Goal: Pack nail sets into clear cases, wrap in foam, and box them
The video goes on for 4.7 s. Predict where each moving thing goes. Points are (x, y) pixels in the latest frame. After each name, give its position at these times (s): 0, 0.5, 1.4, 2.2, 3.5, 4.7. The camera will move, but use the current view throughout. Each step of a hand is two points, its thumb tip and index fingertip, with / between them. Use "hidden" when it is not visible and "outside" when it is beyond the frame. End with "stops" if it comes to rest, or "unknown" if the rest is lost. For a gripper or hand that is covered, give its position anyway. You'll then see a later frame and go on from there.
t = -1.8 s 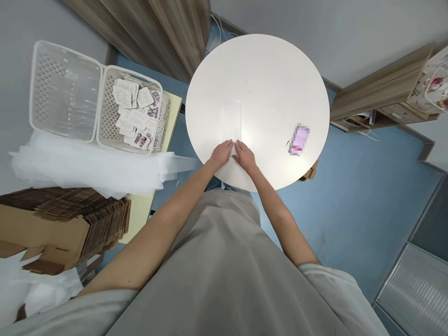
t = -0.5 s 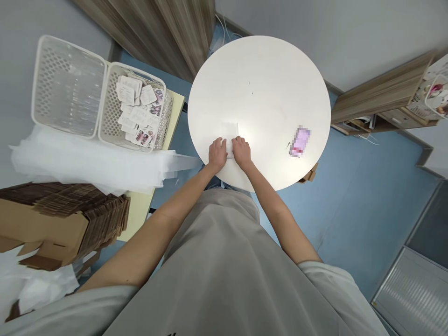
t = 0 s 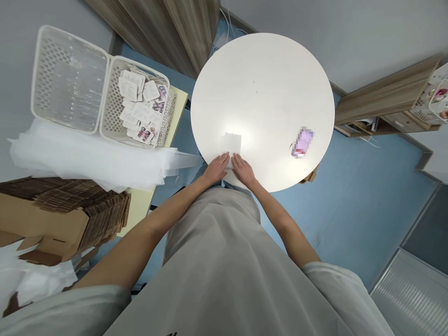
white foam-wrapped nail case: (232, 150) (231, 150) (227, 146) (214, 138) (209, 135) (209, 135)
brown cardboard mailer box: (42, 227) (42, 227) (42, 227) (42, 227) (42, 227) (18, 226)
left hand: (226, 171)/(232, 156) (230, 157)/(227, 153) (224, 153)/(221, 154) (207, 142)/(208, 137) (209, 160)/(206, 144) (81, 231)/(93, 221)
right hand: (235, 169)/(230, 157) (233, 158)/(234, 153) (235, 145)/(232, 140) (218, 143)/(220, 145) (218, 175)/(215, 172) (97, 231)/(89, 221)

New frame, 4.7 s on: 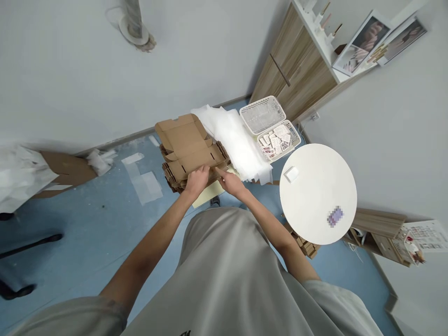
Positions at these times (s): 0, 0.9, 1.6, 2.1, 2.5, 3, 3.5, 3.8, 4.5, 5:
brown cardboard mailer box: (186, 145) (224, 138) (331, 186) (310, 196) stops
left hand: (206, 172)/(208, 172) (231, 162)/(239, 149) (314, 199)/(321, 202) (295, 204)/(299, 206) (288, 199)/(292, 195) (290, 198)/(294, 193) (291, 192)/(296, 187) (295, 193)/(297, 191) stops
right hand: (220, 179)/(216, 170) (241, 170)/(237, 176) (336, 208)/(335, 215) (312, 216)/(308, 218) (313, 202)/(319, 202) (300, 203)/(314, 197) (299, 209)/(312, 198) stops

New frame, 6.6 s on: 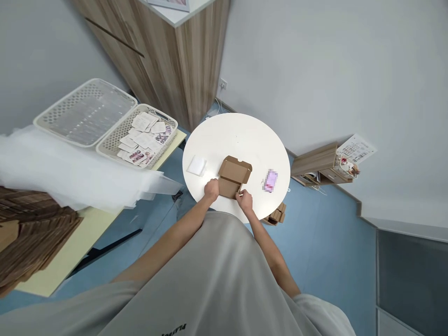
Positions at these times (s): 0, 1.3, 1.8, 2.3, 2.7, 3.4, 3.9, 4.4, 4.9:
white foam-wrapped nail case: (197, 165) (197, 164) (202, 168) (208, 191) (227, 194) (232, 194) (236, 196) (244, 195) (244, 195)
left hand: (214, 188)/(217, 186) (202, 170)/(189, 166) (196, 174)/(190, 171) (195, 192)/(191, 187) (214, 190)/(212, 184) (217, 190)/(220, 189) (219, 188)/(219, 186) (221, 174)/(214, 161) (224, 176)/(224, 165)
right hand: (238, 194)/(239, 195) (238, 191)/(239, 202) (242, 194)/(240, 201) (218, 193)/(222, 182) (225, 194)/(226, 199) (228, 192)/(229, 193) (231, 187)/(234, 190) (237, 181)/(243, 176) (246, 180)/(245, 175)

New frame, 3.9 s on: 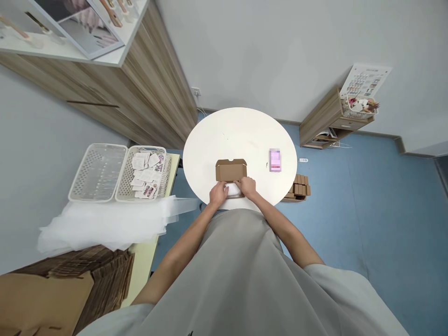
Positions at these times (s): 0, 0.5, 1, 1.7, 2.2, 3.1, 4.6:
brown cardboard mailer box: (231, 175) (230, 179) (233, 175) (235, 185) stops
left hand: (226, 187)/(226, 185) (221, 174)/(211, 165) (224, 174)/(220, 165) (225, 199)/(227, 195) (228, 194)/(229, 197) (222, 193)/(225, 193) (225, 189)/(221, 184)
right hand: (236, 181)/(240, 183) (239, 174)/(244, 167) (245, 169)/(244, 165) (251, 194)/(249, 195) (246, 193)/(247, 195) (247, 189)/(244, 190) (246, 185)/(246, 181)

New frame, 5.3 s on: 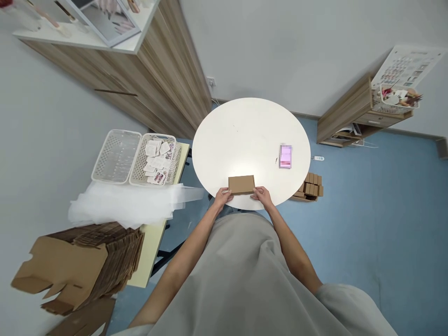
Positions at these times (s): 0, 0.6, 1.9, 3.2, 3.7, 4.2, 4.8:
brown cardboard mailer box: (242, 185) (245, 176) (301, 201) (295, 180) (295, 180) (295, 180) hidden
left hand: (233, 188)/(230, 189) (234, 193)/(230, 189) (323, 214)/(317, 211) (323, 179)/(318, 173) (330, 189)/(329, 186) (314, 188)/(313, 185) (245, 218)/(245, 213)
right hand: (252, 188)/(256, 189) (265, 192)/(266, 190) (354, 229)/(350, 229) (347, 182)/(345, 179) (351, 183)/(350, 183) (344, 182)/(336, 181) (262, 215)/(259, 208)

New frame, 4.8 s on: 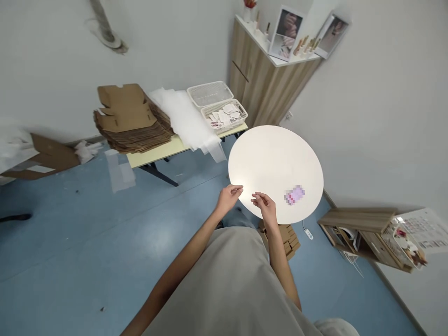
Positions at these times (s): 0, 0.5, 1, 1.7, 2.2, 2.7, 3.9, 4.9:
white card of press-on nails: hidden hidden hidden hidden (214, 118) (218, 115) (252, 140) (254, 142)
left hand: (242, 189)/(244, 188) (206, 149)/(209, 151) (207, 125)/(206, 122) (215, 129)/(216, 125) (217, 122)/(219, 115) (216, 104)/(229, 115) (251, 134)/(249, 138) (254, 142)/(257, 140)
right hand: (257, 194)/(256, 193) (220, 147)/(220, 150) (223, 125)/(223, 130) (233, 123)/(234, 129) (225, 125)/(227, 133) (221, 116)/(218, 126) (255, 143)/(254, 148) (251, 146)/(248, 148)

